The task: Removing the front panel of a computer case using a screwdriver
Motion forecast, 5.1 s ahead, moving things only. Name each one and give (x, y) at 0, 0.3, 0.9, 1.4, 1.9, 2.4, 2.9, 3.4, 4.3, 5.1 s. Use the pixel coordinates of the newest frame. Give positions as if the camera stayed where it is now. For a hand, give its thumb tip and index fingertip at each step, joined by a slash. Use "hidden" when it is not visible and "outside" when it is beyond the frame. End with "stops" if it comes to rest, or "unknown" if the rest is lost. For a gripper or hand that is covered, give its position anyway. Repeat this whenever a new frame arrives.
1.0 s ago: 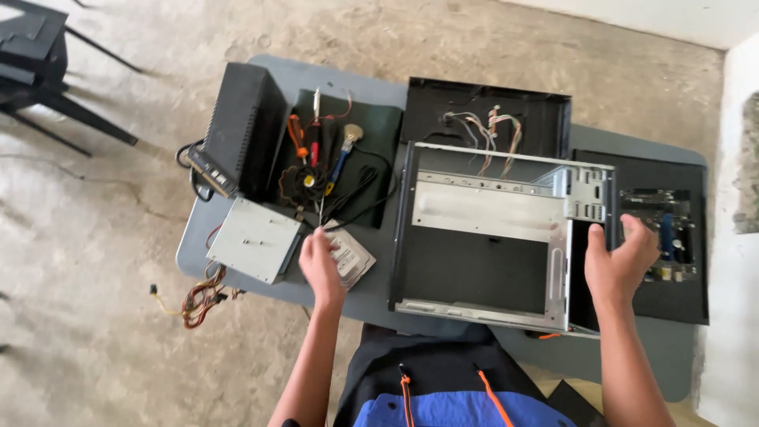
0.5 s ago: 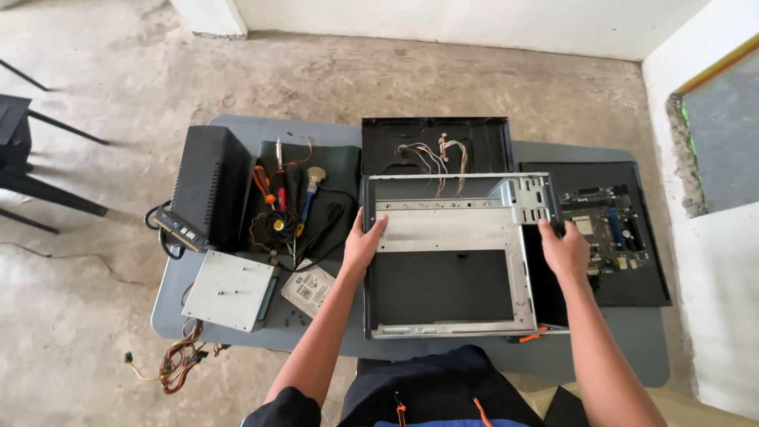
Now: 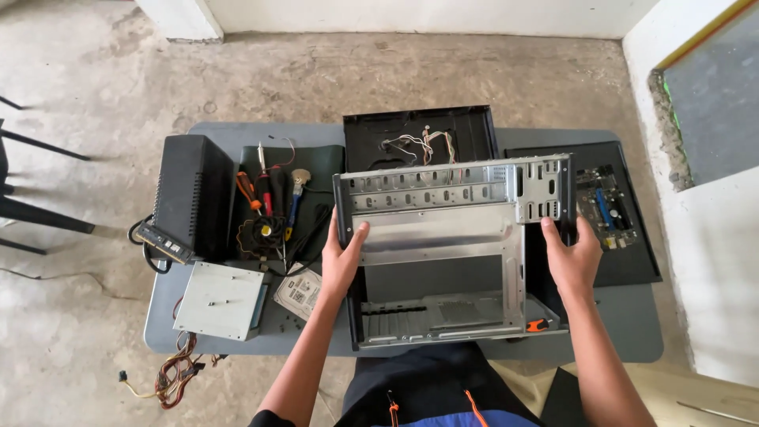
open metal computer case: (457, 249) (449, 262) (444, 259) (433, 250) (425, 240) (435, 241) (441, 246) (449, 248) (471, 251) (477, 260)
black front panel with wires: (420, 142) (420, 142) (420, 142) (414, 139) (416, 139) (432, 145) (470, 100) (474, 107) (495, 63) outside
left hand: (368, 223)/(336, 205) (368, 224)/(339, 211) (373, 231)/(337, 204) (397, 243)/(358, 211) (393, 240)/(360, 212) (390, 241)/(366, 219) (392, 245)/(366, 218) (416, 253)/(425, 202) (422, 260)/(446, 223) (427, 293)/(454, 282)
right hand: (547, 216)/(557, 221) (532, 227)/(544, 234) (523, 215)/(548, 222) (439, 130)/(456, 141) (415, 110)/(438, 137) (502, 134)/(507, 146) (560, 75)/(559, 93) (578, 101)/(569, 118) (650, 40)/(639, 75) outside

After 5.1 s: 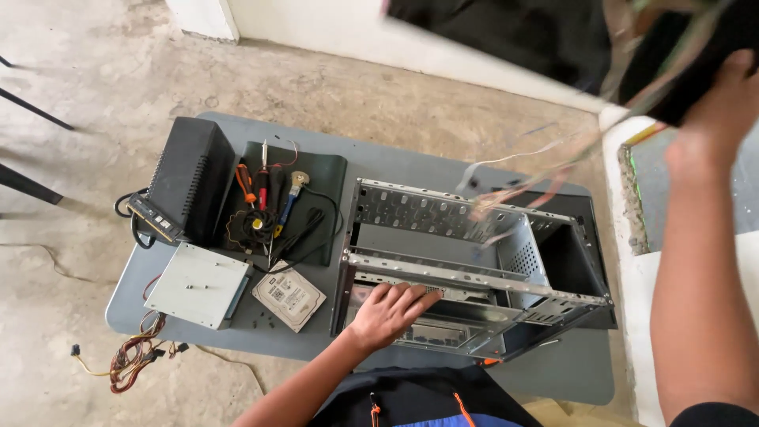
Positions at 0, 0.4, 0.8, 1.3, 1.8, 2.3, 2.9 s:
open metal computer case: (463, 273) (444, 263) (439, 268) (437, 261) stops
black front panel with wires: (581, 42) (545, 138) (517, 214) (455, 259) (412, 269) (419, 266) (412, 268)
left hand: (411, 299)/(439, 290) (412, 264)/(429, 214) (415, 247)/(419, 215) (346, 221)/(339, 210) (380, 273)/(368, 245) (394, 259)/(395, 242) (430, 261)/(440, 248)

